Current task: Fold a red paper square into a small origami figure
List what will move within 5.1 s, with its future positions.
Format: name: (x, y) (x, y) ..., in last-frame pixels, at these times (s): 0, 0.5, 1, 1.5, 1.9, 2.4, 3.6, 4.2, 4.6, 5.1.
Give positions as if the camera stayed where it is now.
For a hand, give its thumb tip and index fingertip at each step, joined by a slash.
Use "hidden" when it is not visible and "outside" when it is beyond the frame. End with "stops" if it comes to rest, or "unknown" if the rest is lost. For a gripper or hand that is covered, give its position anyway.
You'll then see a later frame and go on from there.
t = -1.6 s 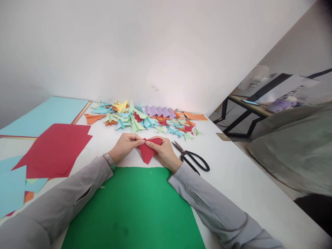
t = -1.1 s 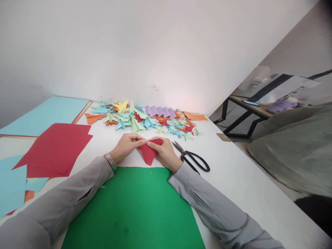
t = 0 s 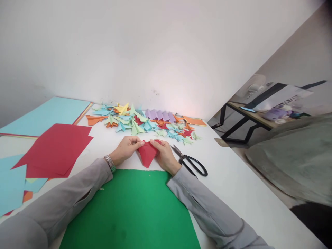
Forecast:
folded red origami paper: (147, 152) (146, 152) (145, 147) (145, 142) (147, 145) stops
left hand: (147, 142)/(142, 147) (148, 142)/(142, 147) (145, 140)/(140, 145) (143, 136)/(138, 141) (144, 137)/(141, 144) (140, 133)/(140, 138) (144, 136)/(141, 141) (145, 137)/(142, 141) stops
right hand: (150, 141)/(149, 146) (145, 144)/(147, 147) (143, 142)/(144, 143) (144, 136)/(143, 137) (144, 137)/(144, 142) (144, 137)/(145, 142) (143, 137)/(143, 143) (146, 136)/(146, 143) (144, 138)/(146, 143) (144, 138)/(145, 145)

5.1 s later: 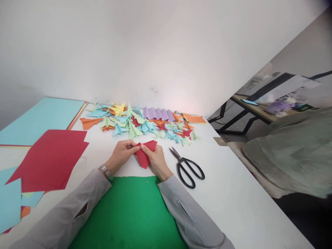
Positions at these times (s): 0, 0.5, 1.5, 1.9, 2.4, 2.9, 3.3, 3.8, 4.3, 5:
folded red origami paper: (144, 153) (144, 154) (145, 151) (148, 154) (146, 150) (144, 152) (145, 152) (146, 145) (145, 142) (145, 140)
left hand: (143, 147)/(140, 149) (142, 148)/(137, 151) (142, 144)/(140, 148) (145, 148)/(140, 153) (142, 144)/(139, 148) (140, 142)/(134, 151) (138, 137)/(136, 148) (140, 143)/(137, 149) (139, 141)/(137, 145) (139, 140)/(137, 143)
right hand: (141, 145)/(142, 151) (141, 146)/(143, 149) (144, 141)/(143, 147) (142, 143)/(145, 149) (143, 143)/(142, 147) (140, 146)/(141, 149) (142, 144)/(142, 147) (141, 145)/(140, 145) (145, 142)/(144, 142) (140, 146)/(141, 148)

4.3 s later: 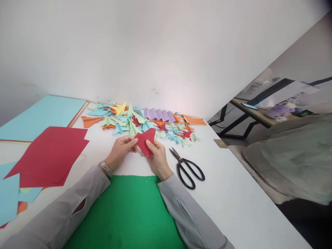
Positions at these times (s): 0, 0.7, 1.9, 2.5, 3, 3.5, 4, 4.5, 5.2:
folded red origami paper: (145, 141) (145, 139) (147, 141) (145, 140) (146, 145) (147, 144) (148, 144) (148, 143) (143, 135)
left hand: (139, 139)/(137, 144) (139, 139)/(137, 142) (140, 142)/(140, 146) (139, 139)/(138, 145) (141, 142)/(140, 150) (139, 139)/(138, 145) (141, 142)/(140, 147) (141, 142)/(140, 146) (139, 139)/(137, 143)
right hand: (145, 141)/(144, 141) (140, 145)/(141, 147) (141, 144)/(142, 147) (139, 145)/(141, 144) (140, 145)/(142, 142) (140, 144)/(142, 141) (142, 145)/(144, 149) (142, 145)/(144, 143) (143, 143)/(148, 140)

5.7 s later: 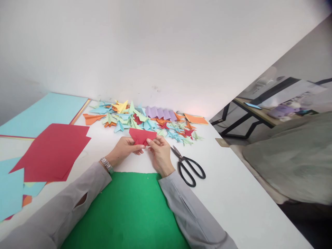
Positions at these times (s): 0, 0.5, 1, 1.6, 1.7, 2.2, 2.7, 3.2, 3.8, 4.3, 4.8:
left hand: (147, 146)/(144, 148) (145, 144)/(142, 145) (144, 143)/(139, 144) (144, 145)/(140, 145) (145, 146)/(141, 145) (146, 148)/(142, 146) (147, 146)/(144, 150) (144, 140)/(143, 148) (146, 143)/(143, 149) (147, 145)/(141, 148) (148, 149)/(143, 153)
right hand: (147, 139)/(152, 137) (146, 139)/(145, 142) (149, 137)/(146, 143) (143, 141)/(143, 144) (142, 141)/(144, 144) (143, 140)/(146, 147) (146, 139)/(148, 145) (146, 138)/(148, 144) (149, 136)/(146, 145) (142, 141)/(143, 146) unknown

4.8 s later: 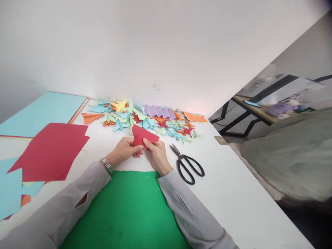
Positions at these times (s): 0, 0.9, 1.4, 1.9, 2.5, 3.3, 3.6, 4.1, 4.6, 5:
folded red origami paper: (144, 136) (144, 137) (143, 137) (146, 134) (149, 139) (143, 147) (142, 150) stops
left hand: (147, 148)/(142, 152) (148, 148)/(144, 151) (147, 150)/(144, 153) (147, 146)/(142, 149) (141, 138)/(137, 143) (141, 137)/(137, 142) (142, 138)/(138, 145) (143, 138)/(140, 140) stops

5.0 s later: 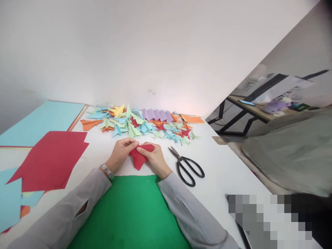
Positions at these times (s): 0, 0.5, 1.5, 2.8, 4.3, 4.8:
folded red origami paper: (140, 155) (141, 151) (144, 147) (147, 146) (136, 142) (136, 143)
left hand: (141, 142)/(138, 145) (138, 139)/(136, 146) (139, 140)/(136, 145) (139, 140)/(137, 148) (143, 146)/(139, 152) (143, 147)/(140, 152)
right hand: (137, 148)/(142, 153) (140, 145)/(143, 148) (139, 145)/(139, 142) (138, 145)/(139, 144) (142, 142)/(145, 148) (146, 139)/(148, 147)

